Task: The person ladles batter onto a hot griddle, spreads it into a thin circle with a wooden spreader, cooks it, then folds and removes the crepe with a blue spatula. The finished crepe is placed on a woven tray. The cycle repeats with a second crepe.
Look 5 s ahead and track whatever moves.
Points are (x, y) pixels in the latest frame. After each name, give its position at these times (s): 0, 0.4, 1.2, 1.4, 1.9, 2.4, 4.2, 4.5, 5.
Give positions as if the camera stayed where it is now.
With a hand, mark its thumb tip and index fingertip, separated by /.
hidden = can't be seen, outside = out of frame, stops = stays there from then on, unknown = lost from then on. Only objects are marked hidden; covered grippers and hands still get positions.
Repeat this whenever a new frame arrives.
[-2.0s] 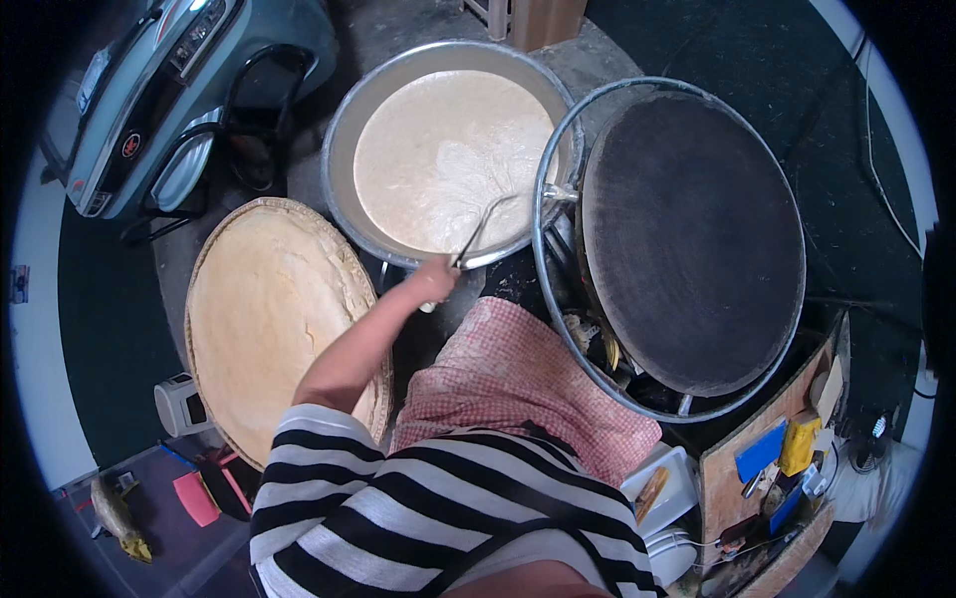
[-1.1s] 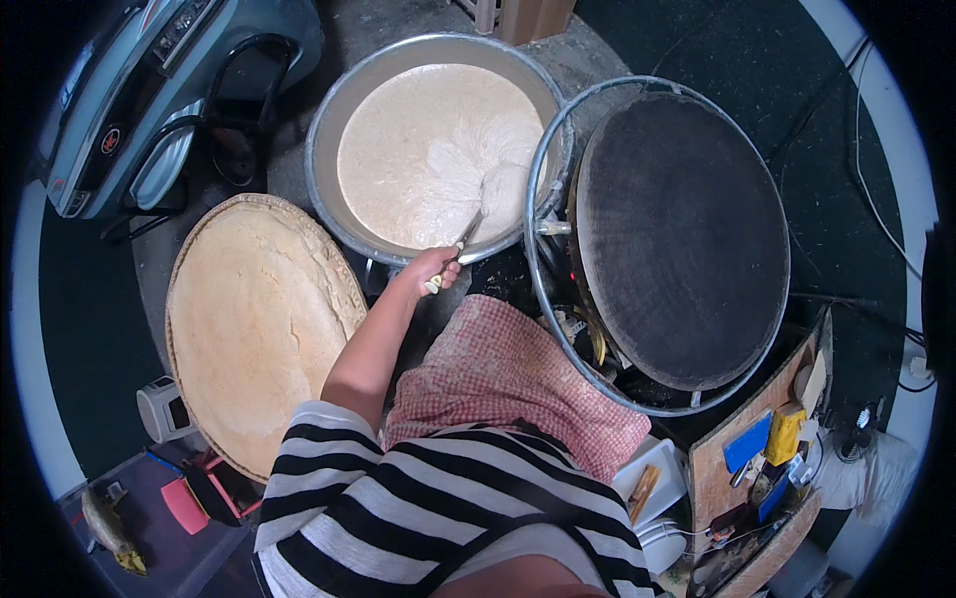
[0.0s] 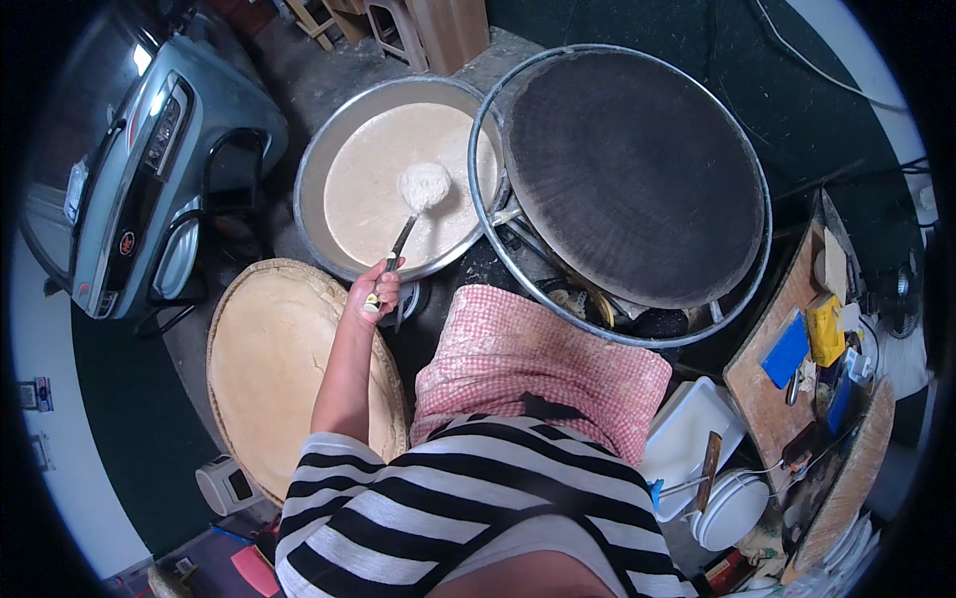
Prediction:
metal ladle: (411, 221) (397, 202) (532, 136) (516, 99) (425, 166) (414, 253) (410, 246) stops
wooden T-shaped spreader with metal handle: (699, 478) (711, 471) (728, 217) (660, 129) (581, 117) (577, 124) (588, 170) (627, 213) (620, 205)
left hand: (382, 260)/(402, 259) (362, 252)/(387, 249) (485, 224)/(488, 193) (491, 197)/(485, 169) (418, 244)/(427, 239) (414, 298)/(417, 300) (533, 278)/(532, 288) (513, 250)/(514, 260) (524, 286)/(529, 292)
right hand: (662, 478)/(645, 485) (676, 470)/(658, 479) (696, 270)/(696, 261) (652, 167)/(661, 152) (592, 153)/(593, 128) (598, 168)/(593, 138) (616, 234)/(610, 194) (648, 270)/(641, 224) (642, 262)/(633, 217)

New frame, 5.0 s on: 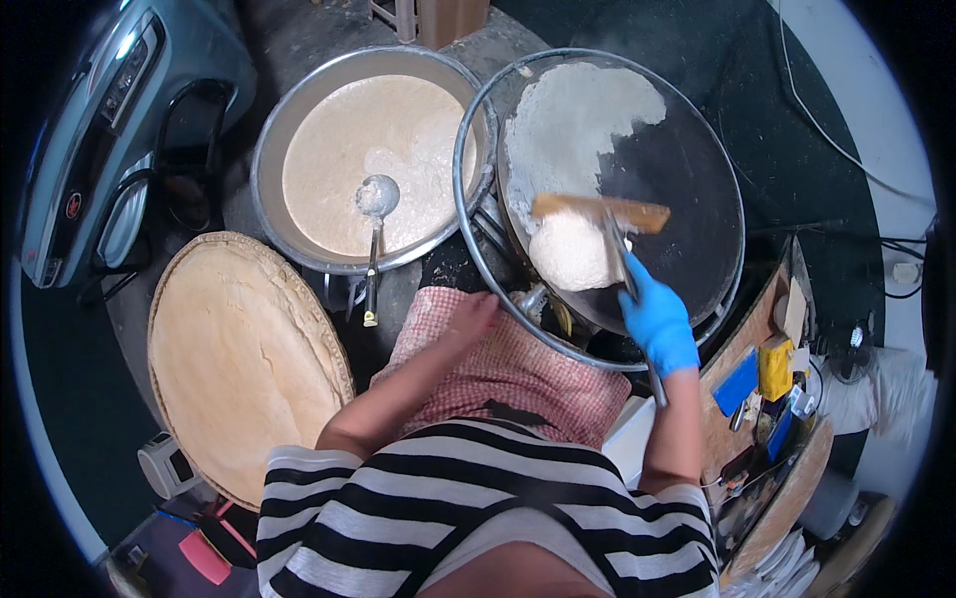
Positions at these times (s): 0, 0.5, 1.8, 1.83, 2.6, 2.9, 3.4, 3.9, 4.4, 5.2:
wooden T-shaped spreader with metal handle: (612, 233) (601, 209) (614, 226) (609, 212) (615, 242) (578, 205) (589, 218) (607, 232) (603, 224) (617, 160)
left hand: (492, 293)/(495, 298) (477, 239)/(478, 255) (498, 290)/(504, 300) (502, 292)/(507, 301) (475, 270)/(482, 277) (495, 278)/(495, 290) (464, 240)/(470, 255) (490, 266)/(489, 277) (495, 276)/(496, 288) (439, 230)/(441, 231)
right hand: (624, 294)/(623, 247) (616, 278)/(615, 233) (625, 289)/(626, 242) (618, 276)/(619, 230) (628, 303)/(626, 254) (603, 277)/(599, 230) (612, 288)/(609, 243) (624, 295)/(621, 250) (621, 291)/(616, 244) (674, 197)/(656, 172)

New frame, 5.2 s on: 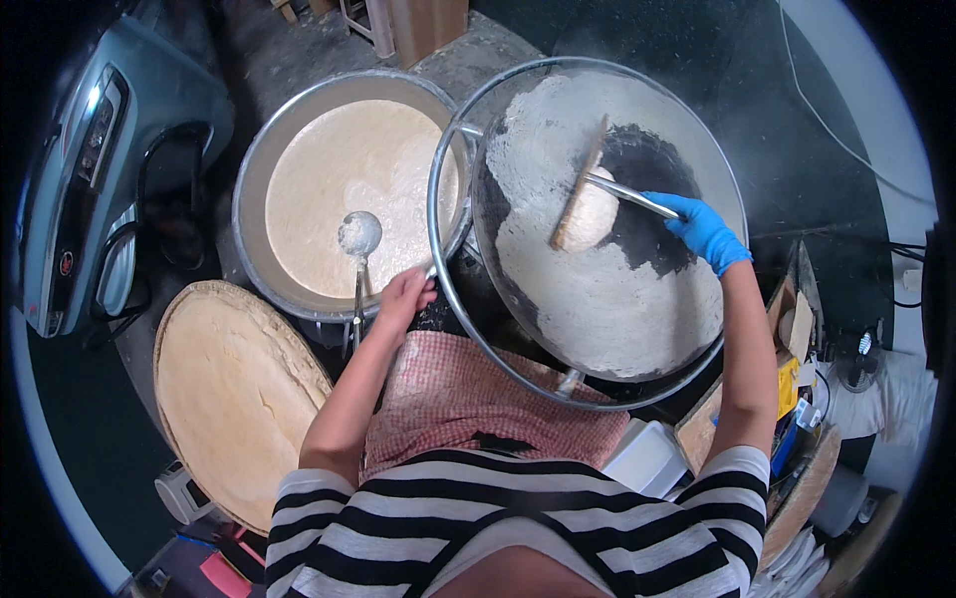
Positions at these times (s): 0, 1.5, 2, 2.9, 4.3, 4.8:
wooden T-shaped spreader with metal handle: (606, 185) (657, 241) (644, 228) (621, 211) (619, 186) (669, 241)
left hand: (421, 274)/(425, 272) (468, 324)/(475, 328) (440, 247)/(447, 261) (438, 249)/(445, 260) (462, 343)/(455, 326) (478, 351)/(480, 342)
right hand: (670, 224)/(650, 197) (682, 291)/(681, 260) (671, 285)/(669, 253) (662, 270)/(656, 237) (673, 203)/(664, 191) (679, 291)/(680, 275)

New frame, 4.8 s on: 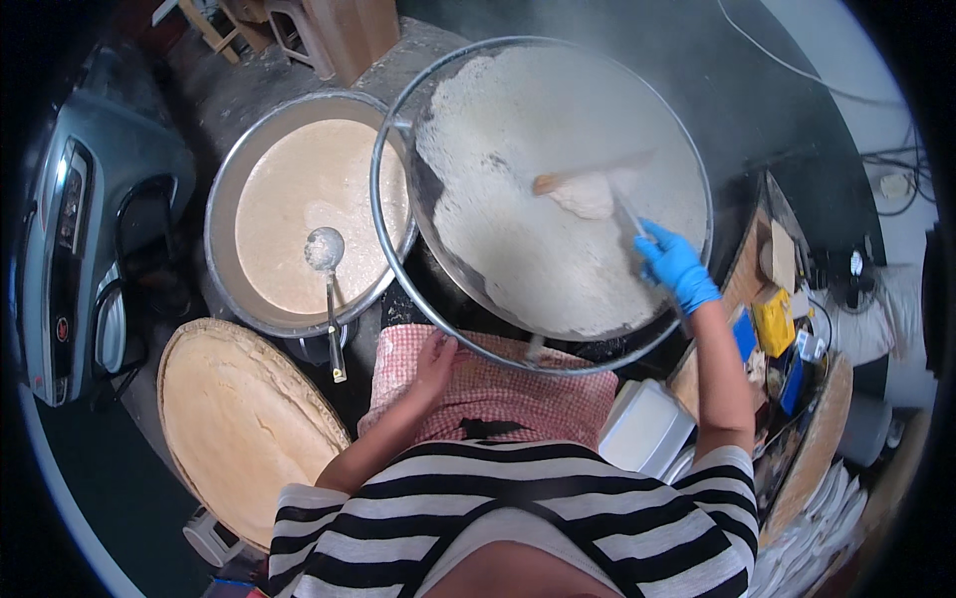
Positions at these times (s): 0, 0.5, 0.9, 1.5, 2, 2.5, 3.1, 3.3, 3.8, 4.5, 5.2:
wooden T-shaped spreader with metal handle: (617, 193) (553, 287) (608, 262) (371, 200) (513, 299) (459, 285) (465, 303) (466, 275) (480, 273) (368, 290) (377, 260)
wide blue scraper spatula: (742, 332) (742, 332) (742, 332) (742, 332) (742, 332) (735, 345) (729, 340) (679, 354) (594, 365) (579, 113) (558, 146)
left hand: (451, 338)/(452, 330) (474, 336)/(476, 337) (485, 340)/(488, 341) (444, 306)/(445, 318) (538, 341)/(542, 335) (479, 328)/(485, 315) (477, 349)/(491, 333) (444, 313)/(485, 331) (455, 307)/(470, 332) (382, 323)/(407, 323) (397, 303)/(415, 301)
right hand: (637, 241)/(637, 226) (563, 348)/(573, 322) (644, 281)/(642, 283) (427, 209)/(446, 212) (544, 362)/(557, 333) (727, 348)/(746, 350) (730, 349)/(725, 341) (686, 348)/(674, 336) (611, 340)/(588, 320) (604, 139)/(591, 120) (586, 168)/(574, 151)

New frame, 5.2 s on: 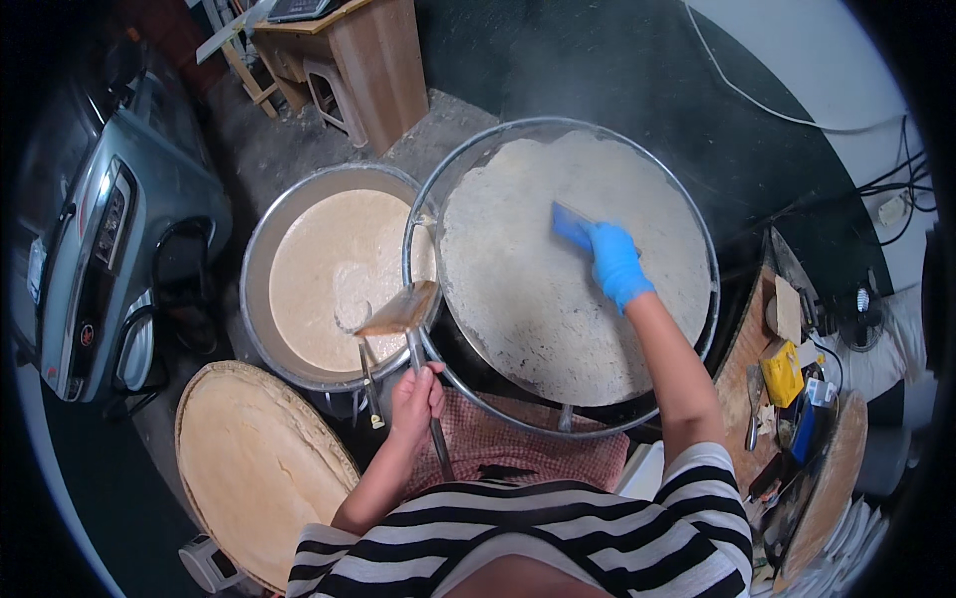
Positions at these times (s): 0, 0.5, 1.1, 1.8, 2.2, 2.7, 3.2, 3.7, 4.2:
wooden T-shaped spreader with metal handle: (409, 329) (538, 313) (553, 353) (461, 357) (410, 357) (421, 352) (438, 348) (425, 345) (406, 321)
wide blue scraper spatula: (572, 227) (650, 393) (598, 404) (546, 377) (534, 370) (669, 372) (542, 412) (540, 387) (666, 342)
left hand: (425, 368)/(442, 367) (525, 376)/(532, 378) (535, 406)/(547, 409) unknown
right hand: (599, 245)/(587, 231) (679, 426)/(663, 389) (628, 425)/(616, 398) (567, 405)/(557, 377) (551, 390)/(536, 363) (662, 397)/(667, 373) (548, 432)/(545, 407) (566, 408)/(554, 382) (669, 367)/(670, 345)

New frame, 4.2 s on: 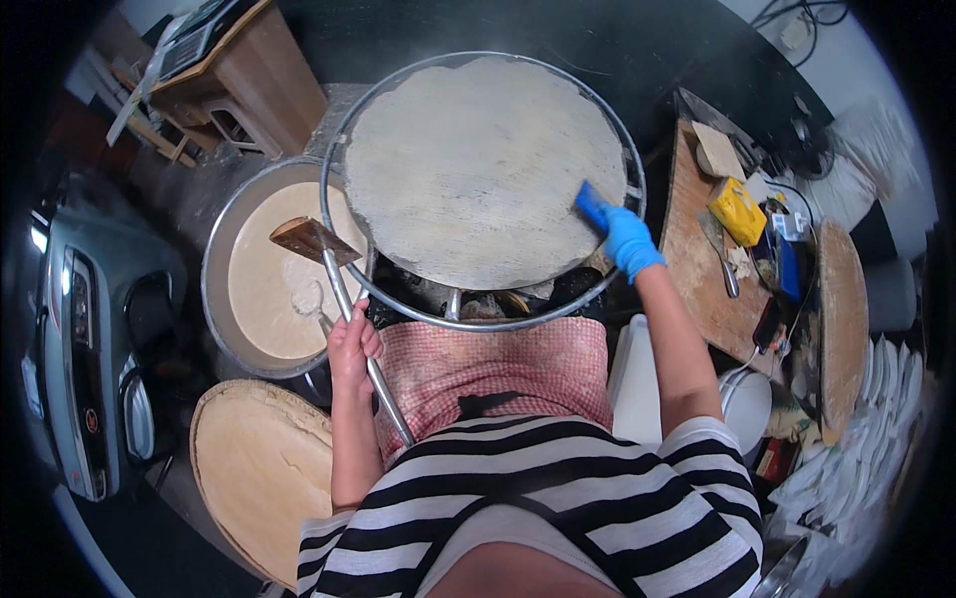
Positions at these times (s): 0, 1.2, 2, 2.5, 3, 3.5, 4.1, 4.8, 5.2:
wooden T-shaped spreader with metal handle: (329, 260) (317, 269) (306, 281) (285, 295) (287, 326) (293, 320) (300, 312) stops
wide blue scraper spatula: (593, 208) (574, 256) (586, 230) (427, 234) (402, 178) (458, 243) (507, 244) (440, 262) (513, 230)
left hand: (356, 309)/(366, 302) (389, 342)/(399, 338) (373, 340)/(380, 355) (359, 347)/(366, 359) (355, 367)/(361, 379) (362, 368)/(367, 379) (366, 364)/(373, 375) stops
right hand: (608, 233)/(602, 212) (588, 282)/(579, 253) (601, 259)/(593, 232) (465, 247)/(437, 227) (431, 170)/(413, 172) (476, 240)/(460, 238) (526, 272)/(501, 245) (472, 287)/(459, 267) (523, 249)/(509, 225)

